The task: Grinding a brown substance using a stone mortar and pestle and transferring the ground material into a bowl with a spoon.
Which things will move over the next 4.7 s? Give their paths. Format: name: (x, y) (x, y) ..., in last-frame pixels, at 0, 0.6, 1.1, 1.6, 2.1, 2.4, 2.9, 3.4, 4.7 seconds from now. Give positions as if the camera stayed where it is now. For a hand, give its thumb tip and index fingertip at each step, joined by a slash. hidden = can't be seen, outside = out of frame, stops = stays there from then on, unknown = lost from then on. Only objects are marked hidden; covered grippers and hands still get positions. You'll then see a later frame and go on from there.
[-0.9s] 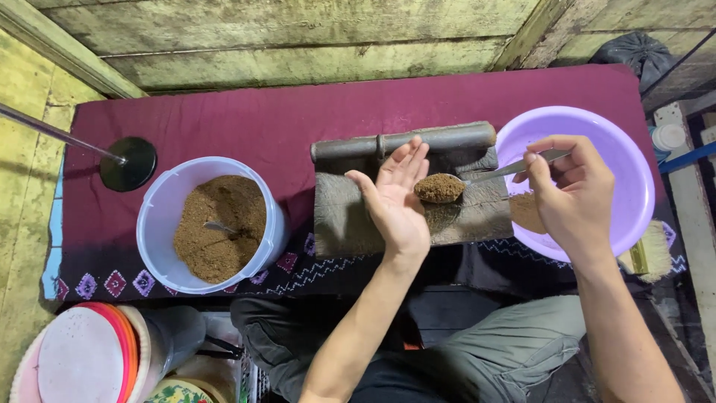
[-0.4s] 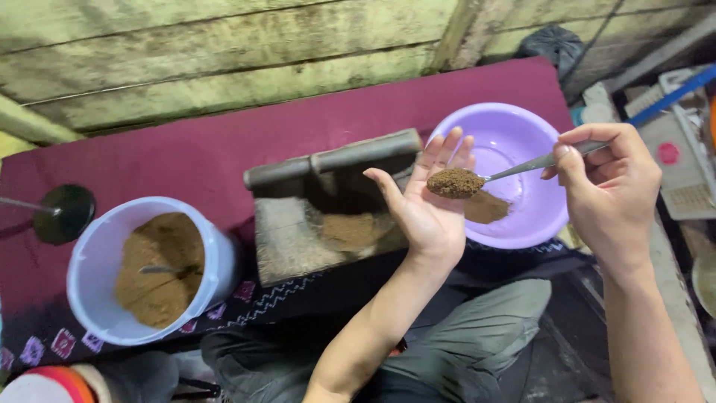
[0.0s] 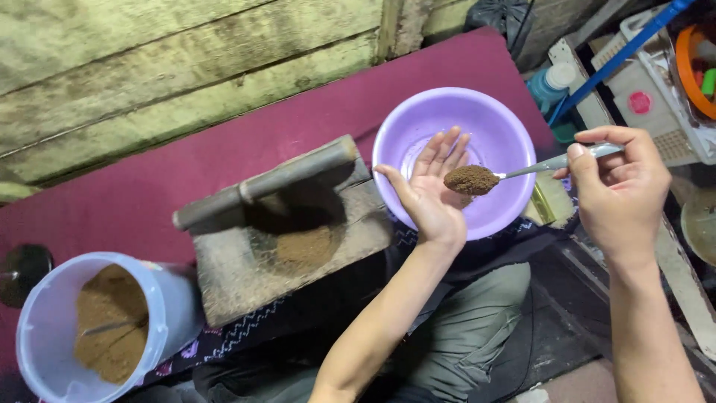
metal spoon: (528, 170) (492, 169) (487, 179) (481, 190) (482, 190) (494, 188) (496, 191) (331, 213) hidden
left hand: (377, 170)/(444, 134) (426, 150)/(461, 137) (422, 149)/(452, 135) (414, 157)/(448, 141) (410, 163)/(446, 147) (409, 169)/(443, 152) (371, 188)/(417, 146) (182, 256)/(255, 204) (165, 259)/(241, 208)
right hand: (574, 146)/(582, 139) (519, 176)/(517, 177) (516, 186)/(513, 185) (508, 190)/(505, 188) (511, 186)/(507, 186) (528, 186)/(529, 176) (544, 181)/(548, 172) (355, 209)/(355, 209) (306, 209)/(304, 210)

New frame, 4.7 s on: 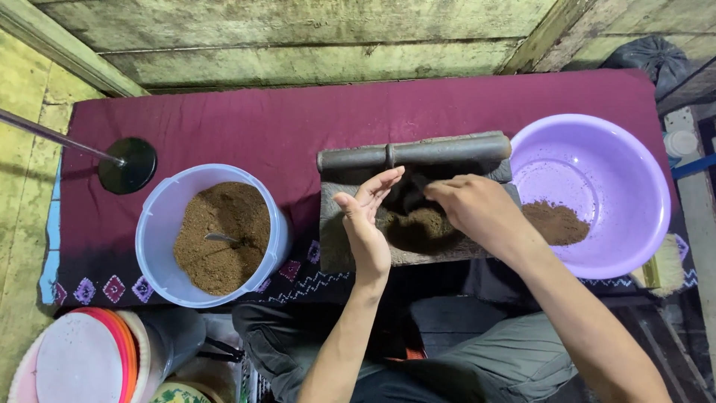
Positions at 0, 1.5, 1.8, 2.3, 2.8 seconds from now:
metal spoon: hidden (454, 211) (466, 219) (446, 217) (435, 207)
right hand: (441, 193)/(433, 193) (478, 233)/(475, 241) (489, 209)/(484, 212) (472, 216)/(462, 209) (457, 209)/(452, 209)

